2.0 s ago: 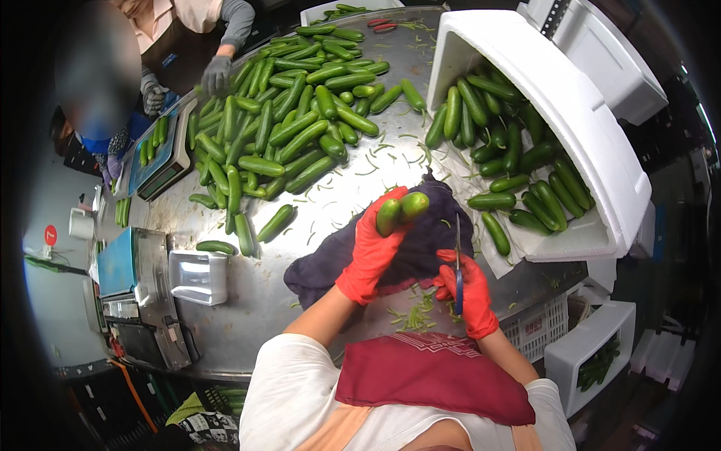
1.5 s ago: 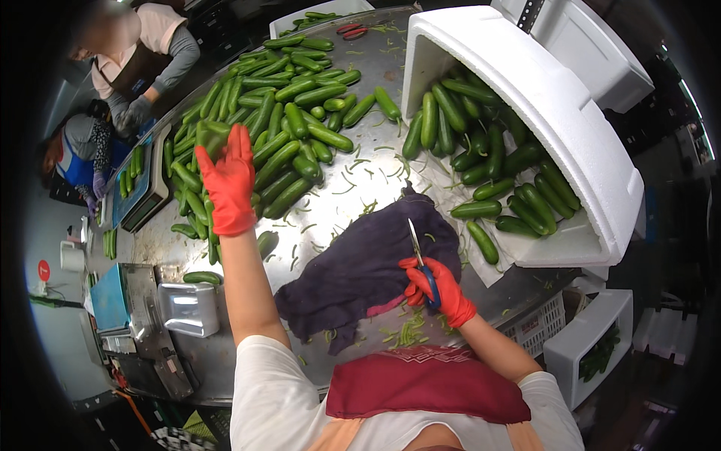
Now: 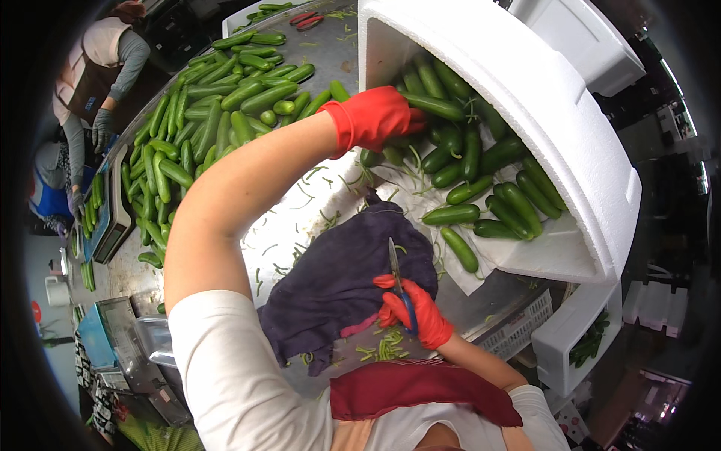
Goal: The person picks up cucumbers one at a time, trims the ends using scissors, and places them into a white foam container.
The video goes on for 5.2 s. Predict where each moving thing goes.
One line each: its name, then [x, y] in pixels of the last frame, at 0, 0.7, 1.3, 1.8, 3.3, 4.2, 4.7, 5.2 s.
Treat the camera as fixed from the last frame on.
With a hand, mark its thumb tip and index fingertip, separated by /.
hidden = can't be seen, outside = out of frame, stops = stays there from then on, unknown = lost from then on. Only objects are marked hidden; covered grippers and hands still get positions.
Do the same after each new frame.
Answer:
blue-handled scissors: [399, 288] [400, 287] [399, 282] [425, 291] [403, 276] [405, 281] [405, 277] [424, 288]
pair of green cucumbers: [383, 149] [380, 158] [364, 180] [381, 266] [237, 193] hidden hidden hidden
pair of green cucumbers: hidden hidden hidden hidden hidden [372, 146] [358, 174] [368, 263]
left hand: [383, 143]/[421, 124] [388, 158]/[396, 148] [371, 206]/[366, 173] [388, 293]/[397, 251] [196, 168]/[239, 157] [365, 139]/[383, 134] [369, 196]/[366, 171] [370, 290]/[378, 272]
right hand: [385, 301]/[380, 284] [386, 298]/[378, 282] [386, 295]/[381, 276] [408, 301]/[406, 278] [389, 286]/[382, 278] [393, 290]/[385, 282] [392, 291]/[386, 272] [411, 305]/[406, 289]

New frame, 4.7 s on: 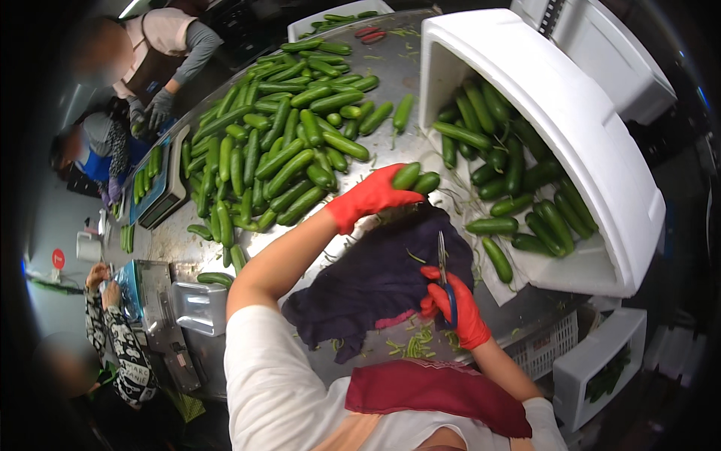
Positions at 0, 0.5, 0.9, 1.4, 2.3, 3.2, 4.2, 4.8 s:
blue-handled scissors: [444, 280] [460, 292] [461, 301] [456, 304] [457, 263] [453, 248] [448, 259] [449, 258]
pair of green cucumbers: [415, 179] [415, 257] [423, 282] [397, 299] [406, 270] [366, 289] hidden hidden
thick green cucumber: hidden hidden hidden hidden hidden hidden [473, 131] [502, 139]
left hand: [422, 200]/[421, 178] [413, 281]/[421, 268] [419, 303]/[425, 285] [405, 310]/[422, 305] [411, 263]/[440, 262] [366, 299]/[378, 273] [468, 145]/[478, 127] [507, 152]/[513, 139]
right hand: [431, 291]/[428, 273] [446, 306]/[444, 291] [449, 310]/[449, 297] [443, 314]/[438, 288] [442, 266]/[437, 267] [442, 250]/[434, 254] [436, 261]/[427, 258] [439, 263]/[430, 256]

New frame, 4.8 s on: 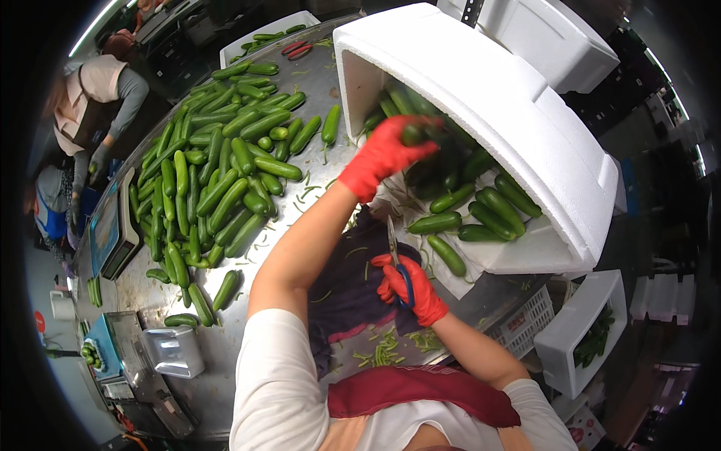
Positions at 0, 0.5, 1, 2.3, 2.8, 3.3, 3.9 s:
blue-handled scissors: [397, 263] [420, 261] [418, 278] [459, 322] [579, 349] [473, 342] [463, 341]
thick green cucumber: [428, 134] [360, 228] [370, 263] [437, 306] hidden hidden hidden
slim green cucumber: [411, 135] [335, 235] [360, 282] [363, 267] [342, 259] [357, 141] [354, 157]
left hand: [434, 146]/[440, 132] [332, 204]/[357, 201] [331, 250]/[383, 239] [364, 241]/[383, 237] [351, 233]/[365, 227] [369, 151]/[367, 136] [356, 166]/[363, 147]
right hand: [387, 269]/[377, 264] [395, 262]/[388, 246] [398, 288]/[390, 275] [440, 327]/[440, 309] [590, 339]/[585, 333] [459, 342]/[457, 330] [443, 340]/[443, 322]

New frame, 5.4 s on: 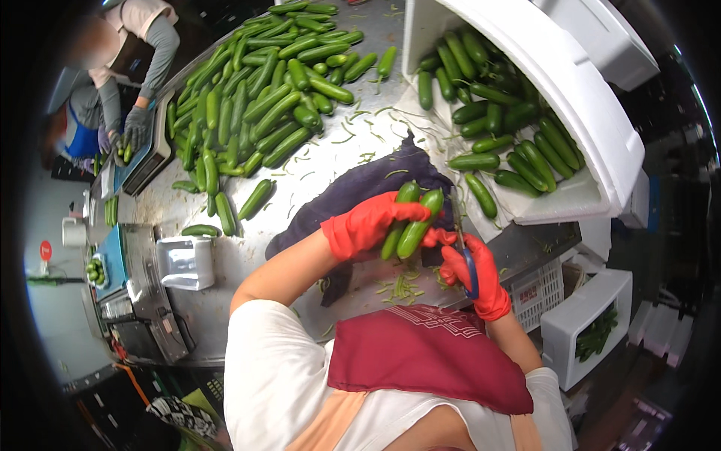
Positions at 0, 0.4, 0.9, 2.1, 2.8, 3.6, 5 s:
blue-handled scissors: [463, 246] [447, 232] [431, 207] [419, 221] [408, 222] [441, 216] [431, 218]
slim green cucumber: [399, 220] [373, 178] [364, 165] hidden hidden hidden hidden
green cucumber: [420, 223] [389, 163] [381, 157] hidden hidden hidden hidden
pair of green cucumbers: hidden hidden hidden hidden hidden [397, 145] [361, 162]
left hand: [424, 211]/[440, 212] [376, 156]/[402, 160] [388, 169]/[384, 143] [465, 61]/[485, 47] [441, 71]/[448, 64] [412, 154]/[422, 135] [345, 134]/[371, 127]
right hand: [444, 253]/[441, 241] [429, 240]/[423, 227] [417, 212]/[410, 204] [402, 226]/[398, 216] [396, 219]/[392, 214] [429, 227]/[431, 193] [414, 220]/[412, 219]

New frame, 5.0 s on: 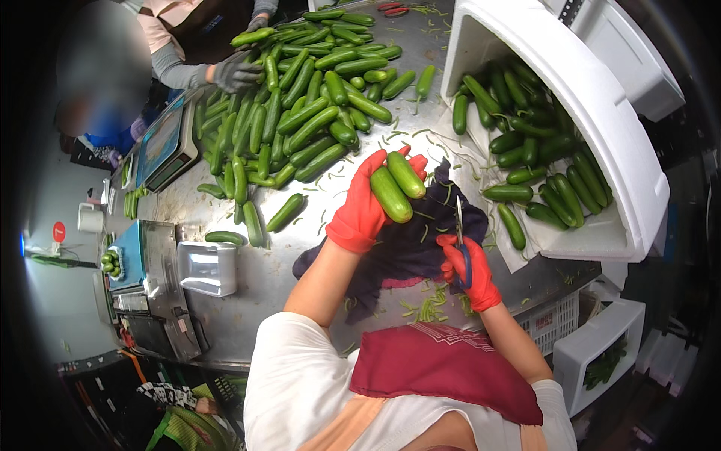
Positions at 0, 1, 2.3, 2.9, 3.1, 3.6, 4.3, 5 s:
blue-handled scissors: [461, 245] [460, 252] [470, 248] [463, 223] [461, 223] [446, 230] [522, 295] [579, 339]
pair of green cucumbers: hidden hidden [455, 152] [417, 233] [415, 231] [402, 237] [394, 240] [410, 221]
curved green cucumber: hidden hidden hidden [438, 226] [433, 227] [421, 245] [496, 298] hidden
long green cucumber: hidden hidden [481, 133] [437, 186] [436, 193] [436, 193] [436, 193] [427, 203]
left hand: [384, 155]/[409, 149] [523, 137]/[518, 137] [438, 99]/[462, 106] [420, 188]/[419, 169] [417, 232]/[392, 196] [411, 234]/[416, 224] [400, 227]/[410, 215] [404, 232]/[412, 225]
right hand: [444, 246]/[442, 243] [446, 256]/[439, 250] [457, 247]/[446, 241] [451, 221]/[444, 210] [447, 223]/[441, 210] [432, 235]/[426, 226] [513, 294]/[497, 271] [585, 331]/[582, 316]

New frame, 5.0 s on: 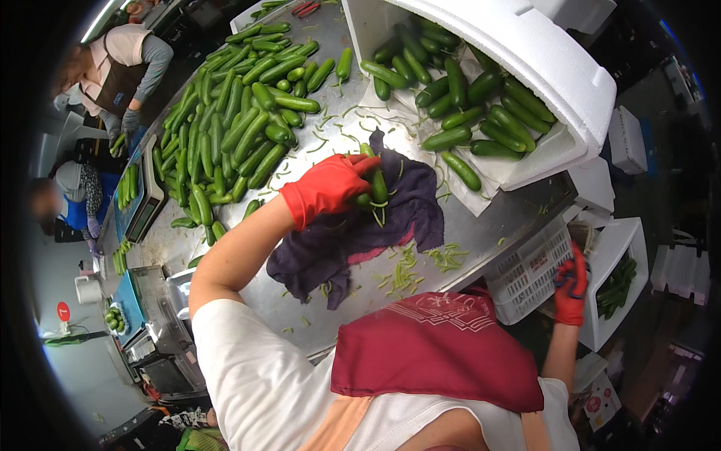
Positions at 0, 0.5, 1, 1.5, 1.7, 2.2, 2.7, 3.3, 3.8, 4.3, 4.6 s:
blue-handled scissors: [577, 268] [427, 199] [425, 205] [427, 219] [409, 208] [382, 170] [386, 171] [460, 221] [604, 293] [475, 257] [476, 248]
pair of green cucumbers: [360, 195] [367, 198] [327, 193] [333, 198] [340, 196] [350, 195] [350, 199] [420, 238] [451, 239] [428, 232] [420, 227]
long green cucumber: [374, 175] [383, 179] [351, 180] [352, 182] [357, 179] [365, 188] [364, 191] [443, 204] hidden hidden hidden
left hand: [357, 207]/[364, 199] [363, 207]/[375, 194] [313, 178]/[331, 156] [322, 183]/[349, 165] [323, 188]/[346, 168] [347, 193]/[359, 182] [360, 195]/[358, 184] [415, 222]/[429, 209] [462, 231]/[471, 214] [442, 247]/[446, 225] [435, 242]/[435, 222]
right hand: [580, 258]/[574, 244] [418, 202]/[405, 198] [410, 214]/[401, 202] [409, 233]/[403, 208] [386, 212]/[383, 176] [362, 184]/[355, 159] [363, 184]/[358, 161] [438, 229]/[441, 208] [600, 285]/[604, 274] [465, 265]/[467, 235] [465, 259]/[464, 241]

